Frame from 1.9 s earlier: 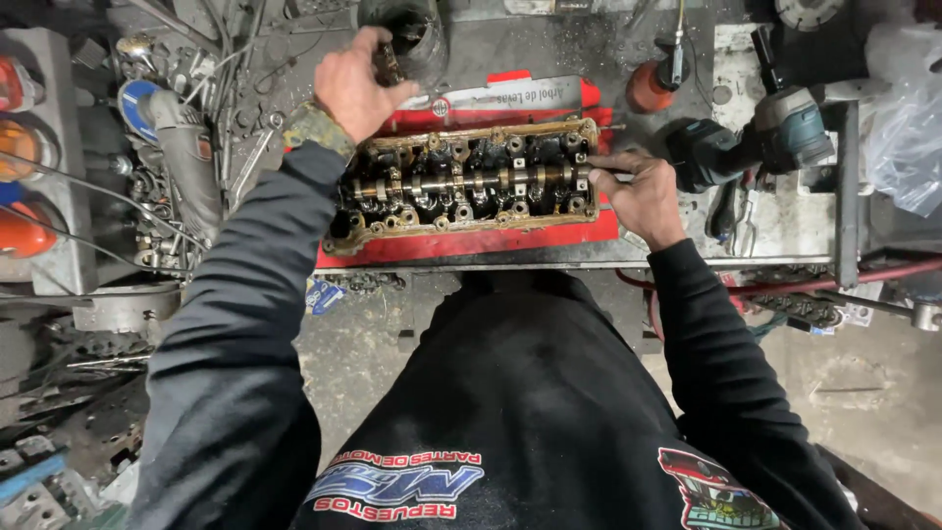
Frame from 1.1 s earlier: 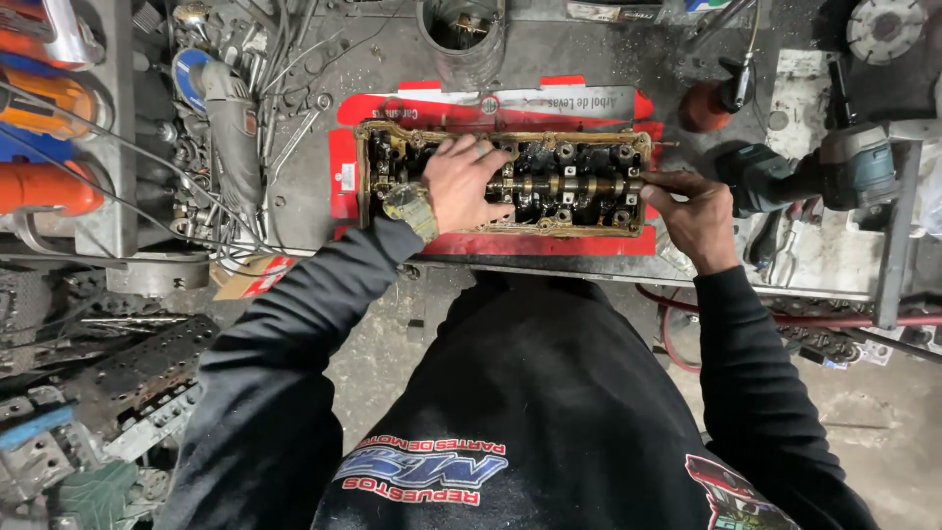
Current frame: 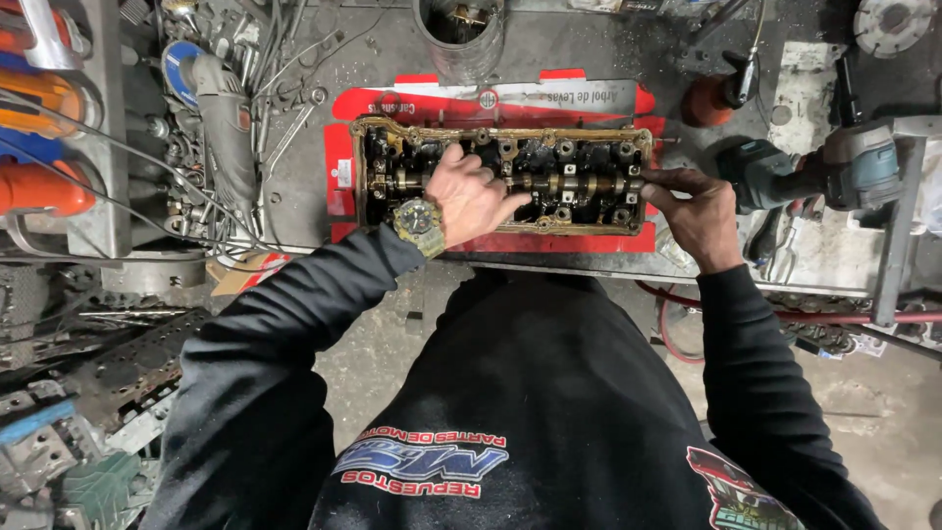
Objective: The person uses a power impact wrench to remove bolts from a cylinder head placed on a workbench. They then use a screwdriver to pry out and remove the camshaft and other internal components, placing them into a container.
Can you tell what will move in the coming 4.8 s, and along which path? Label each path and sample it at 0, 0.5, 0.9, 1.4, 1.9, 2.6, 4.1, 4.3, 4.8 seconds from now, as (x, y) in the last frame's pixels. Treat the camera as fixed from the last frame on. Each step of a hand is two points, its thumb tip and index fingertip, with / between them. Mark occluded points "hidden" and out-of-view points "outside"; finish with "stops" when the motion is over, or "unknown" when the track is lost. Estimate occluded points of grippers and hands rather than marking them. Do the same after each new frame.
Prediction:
left hand: (524, 201)/(486, 201) (521, 207)/(503, 187) (535, 219)/(500, 155) (447, 78)/(429, 28) (440, 230)/(441, 153) (426, 134)/(418, 90) (441, 59)/(422, 4) (398, 81)/(396, 78) (372, 187)/(379, 184)
right hand: (645, 193)/(650, 177) (640, 192)/(645, 175) (641, 189)/(646, 171) (648, 193)/(648, 174) (648, 192)/(647, 173) (650, 195)/(650, 177) (661, 194)/(660, 173) (657, 186)/(660, 181) (662, 183)/(662, 161)

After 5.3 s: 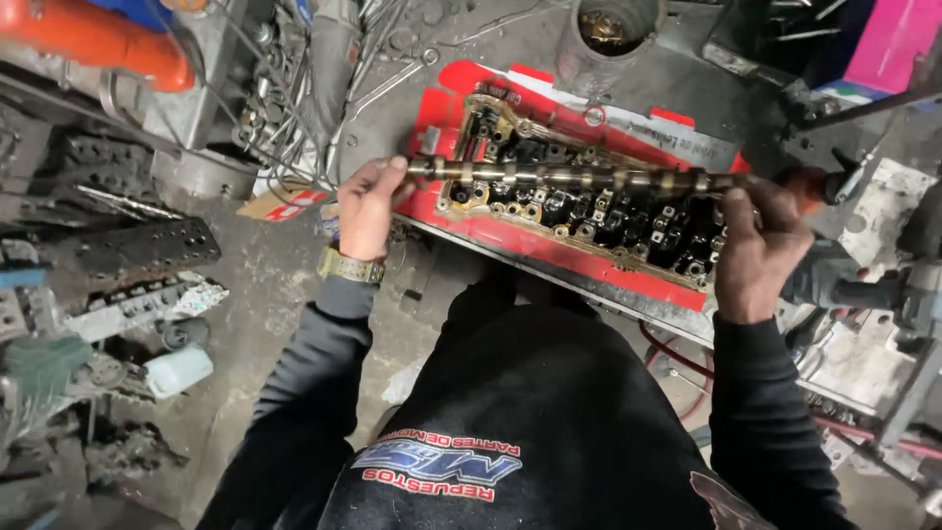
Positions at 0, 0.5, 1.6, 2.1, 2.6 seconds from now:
steel camshaft: (574, 177) (392, 150) (414, 94) stops
left hand: (395, 164)/(404, 165) (358, 277)/(363, 268) (675, 227)/(697, 205) (845, 274)/(915, 336) outside
right hand: (737, 198)/(740, 183) (433, 67)/(436, 58) (892, 348)/(878, 315) outside outside

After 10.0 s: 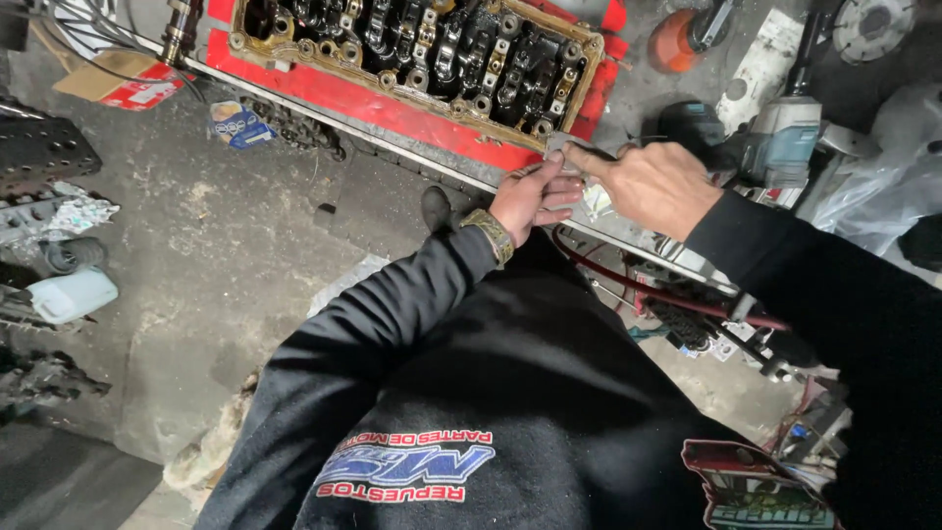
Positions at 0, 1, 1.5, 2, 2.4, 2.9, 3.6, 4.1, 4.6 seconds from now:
flat metal scraper blade: (577, 150) (589, 144) (564, 131) (509, 94) (462, 73) (435, 67) (412, 54) (377, 41) (364, 22)
left hand: (559, 155)/(572, 175) (560, 149)/(569, 169) (542, 192)/(536, 135) (491, 173)/(482, 101) (454, 156)/(445, 84) (425, 148)/(417, 79) (407, 138)/(398, 72) (382, 128)/(370, 59) (371, 113)/(356, 40)
right hand: (602, 175)/(571, 153) (607, 172)/(575, 142) (582, 159)/(551, 135) (520, 121)/(495, 102) (470, 100)/(451, 81) (444, 94)/(431, 77) (425, 85)/(403, 62) (383, 69)/(368, 50) (372, 47)/(357, 32)

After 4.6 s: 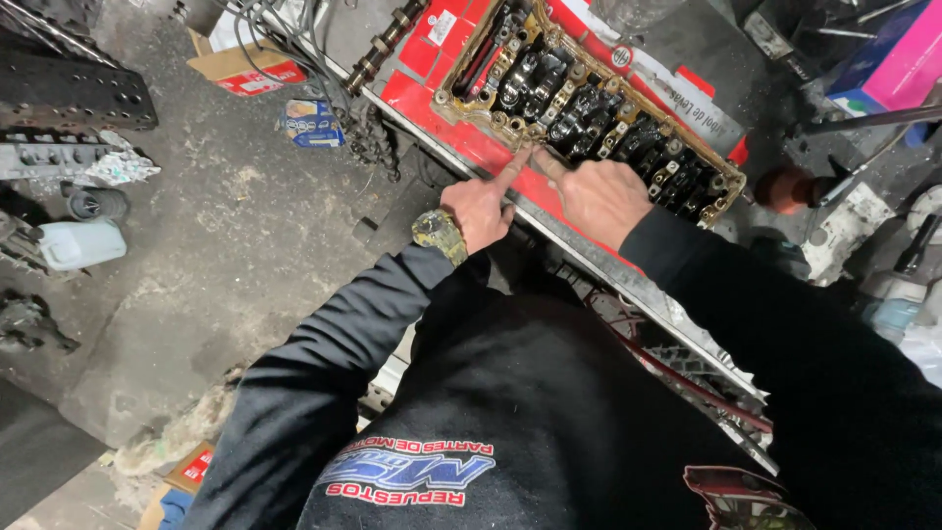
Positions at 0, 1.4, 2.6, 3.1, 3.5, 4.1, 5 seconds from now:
flat metal scraper blade: (553, 155) (487, 123) (442, 66) (458, 75) (582, 240) (615, 286) (705, 291)
left hand: (511, 212)/(526, 152) (463, 192)/(462, 123) (413, 64)/(421, 53) (408, 8)/outside (398, 24)/(403, 13) (395, 40)/(405, 1) (667, 304)/(708, 287)
right hand: (556, 180)/(540, 156) (493, 144)/(478, 125) (454, 99)/(445, 62) (486, 121)/(466, 61) (587, 274)/(592, 231) (610, 319)/(623, 285) (680, 312)/(698, 287)

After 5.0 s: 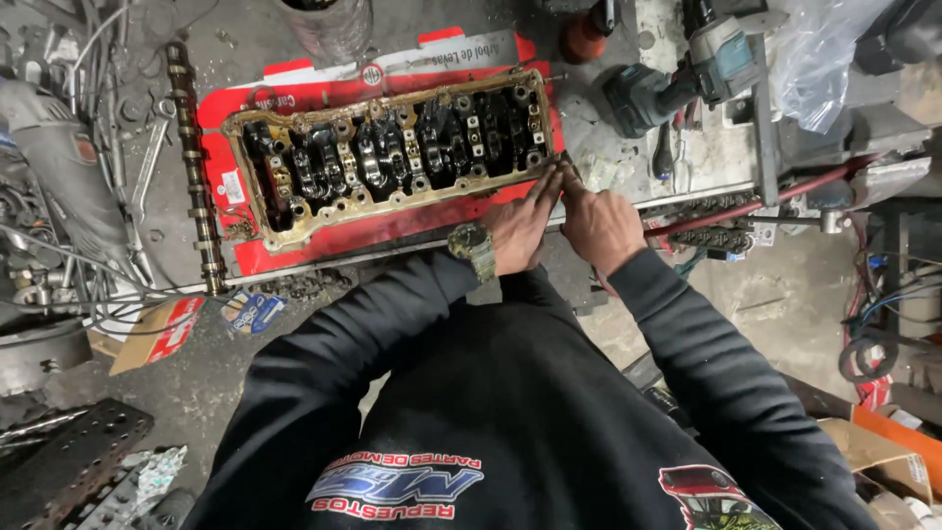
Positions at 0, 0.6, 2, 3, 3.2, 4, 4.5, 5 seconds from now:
flat metal scraper blade: (568, 166) (569, 130) (585, 93) (586, 123) (594, 158) (579, 148) (567, 104) (589, 79)
left hand: (548, 204)/(558, 165) (551, 190)/(573, 144) (528, 112)/(537, 60) (528, 95)/(527, 85) (530, 90)/(530, 81) (517, 94)/(524, 85) (524, 95)/(519, 89) (551, 103)/(524, 91)
right hand: (567, 198)/(563, 168) (574, 158)/(580, 164) (600, 111)/(600, 108) (625, 141)/(582, 119) (625, 175)/(590, 153) (596, 169)/(581, 137) (596, 121)/(568, 103) (612, 92)/(576, 96)

